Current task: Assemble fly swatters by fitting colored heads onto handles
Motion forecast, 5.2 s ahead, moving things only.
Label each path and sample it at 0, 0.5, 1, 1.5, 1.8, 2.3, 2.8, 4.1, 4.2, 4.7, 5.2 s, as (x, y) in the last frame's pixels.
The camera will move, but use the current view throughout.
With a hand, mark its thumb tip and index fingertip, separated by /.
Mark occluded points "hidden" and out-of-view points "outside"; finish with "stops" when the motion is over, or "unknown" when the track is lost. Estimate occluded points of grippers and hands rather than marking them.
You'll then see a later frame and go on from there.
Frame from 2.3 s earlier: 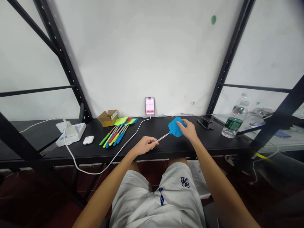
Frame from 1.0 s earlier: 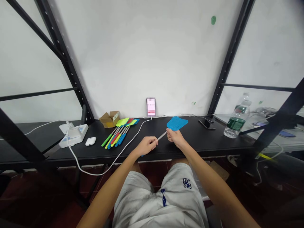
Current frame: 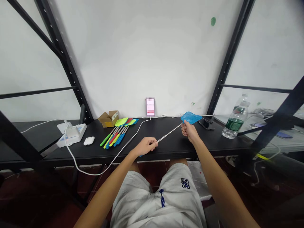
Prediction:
blue fly swatter: (176, 128) (177, 129) (175, 129) (167, 130) (166, 130) (167, 130) (166, 130) (115, 127) stops
left hand: (158, 144)/(157, 147) (159, 144)/(157, 148) (158, 143)/(157, 148) (157, 142)/(156, 146) (157, 141)/(157, 145) (159, 142)/(158, 143) (158, 142)/(157, 143) (117, 132)/(112, 135) (118, 131)/(110, 132) (121, 136)/(113, 135) (119, 135)/(112, 135)
right hand: (183, 120)/(183, 126) (185, 120)/(185, 124) (180, 122)/(180, 126) (168, 127)/(167, 131) (166, 127)/(166, 132) (166, 127)/(166, 132) (165, 127)/(166, 132) (163, 132)/(162, 136) stops

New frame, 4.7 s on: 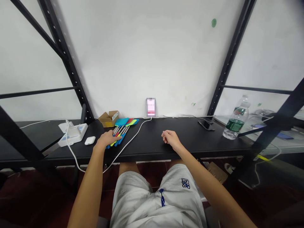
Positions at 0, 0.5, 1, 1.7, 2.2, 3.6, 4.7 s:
red swatter head: (130, 121) (130, 121) (130, 121) (130, 121) (131, 121) (143, 115) (192, 125)
red handle grip: (114, 139) (114, 139) (114, 139) (114, 139) hidden hidden (145, 137)
telescopic metal rod: (121, 130) (121, 130) (121, 130) (121, 130) (121, 130) (129, 124) (169, 131)
left hand: (122, 136)/(114, 135) (120, 135)/(113, 135) (113, 136)/(111, 138) (115, 133)/(110, 137) (119, 135)/(113, 138) (122, 133)/(118, 136) (145, 138)/(143, 138)
right hand: (163, 132)/(162, 137) (164, 132)/(163, 137) (164, 132)/(163, 137) (163, 132)/(163, 137) (163, 132)/(162, 137) (163, 131)/(162, 136) (178, 124)/(176, 128)

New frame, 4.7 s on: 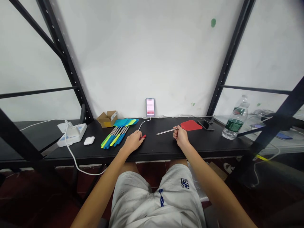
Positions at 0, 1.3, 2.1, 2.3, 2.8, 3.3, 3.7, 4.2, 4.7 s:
red swatter head: (191, 125) (189, 124) (189, 124) (187, 124) (175, 125) (173, 126) (164, 130) (163, 133) (163, 133)
telescopic metal rod: (168, 131) (167, 132) (167, 133) (165, 133) (161, 137) (159, 138) (146, 151) stops
left hand: (144, 138)/(142, 138) (145, 136)/(142, 136) (144, 137)/(141, 138) (145, 134)/(142, 134) (160, 142)/(159, 144) (158, 142)/(157, 144) (157, 140)/(156, 144) (157, 141)/(155, 146) (157, 142)/(155, 147)
right hand: (177, 124)/(175, 128) (176, 125)/(174, 128) (175, 125)/(174, 129) (174, 125)/(173, 129) (165, 130)/(162, 135) (168, 127)/(170, 132) (160, 133)/(159, 139) (169, 130)/(168, 130) (169, 133)/(167, 130)

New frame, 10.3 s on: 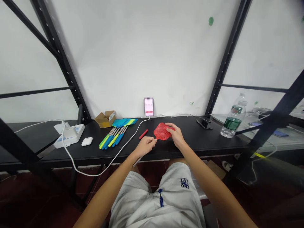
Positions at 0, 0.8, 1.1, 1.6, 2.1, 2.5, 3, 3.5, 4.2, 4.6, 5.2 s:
red swatter head: (162, 132) (168, 128) stops
red handle grip: (143, 134) (143, 134) (143, 134) (143, 134) (143, 134) (145, 132) (148, 137) stops
telescopic metal rod: (143, 154) (144, 154) (144, 154) (149, 153) (152, 143) (162, 132) (165, 132) (167, 130) (163, 131) (162, 132) (161, 132)
left hand: (158, 140)/(153, 147) (158, 139)/(153, 147) (157, 138)/(154, 146) (155, 135)/(154, 142) (146, 130)/(148, 135) (147, 137)/(147, 133) (146, 139)/(148, 137) (146, 138)/(149, 138) (152, 138)/(151, 141) stops
right hand: (167, 129)/(166, 125) (175, 124)/(175, 125) (176, 127)/(178, 125) (178, 126)/(178, 125) (150, 147)/(155, 150) (159, 134)/(163, 137) (165, 127)/(164, 132) (167, 127)/(166, 129) (163, 127)/(160, 132) (166, 126)/(162, 130) (161, 129)/(157, 134)

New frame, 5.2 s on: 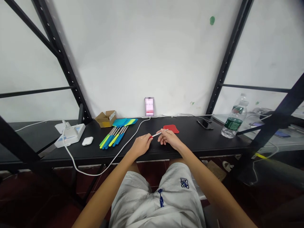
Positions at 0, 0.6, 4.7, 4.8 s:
red swatter head: (171, 129) (171, 129) (169, 137) (171, 133)
telescopic metal rod: (161, 132) (161, 133) (154, 135) (154, 134)
right hand: (161, 129)/(157, 134) (162, 129)/(163, 133) (169, 140)/(170, 141) (170, 135)/(170, 135)

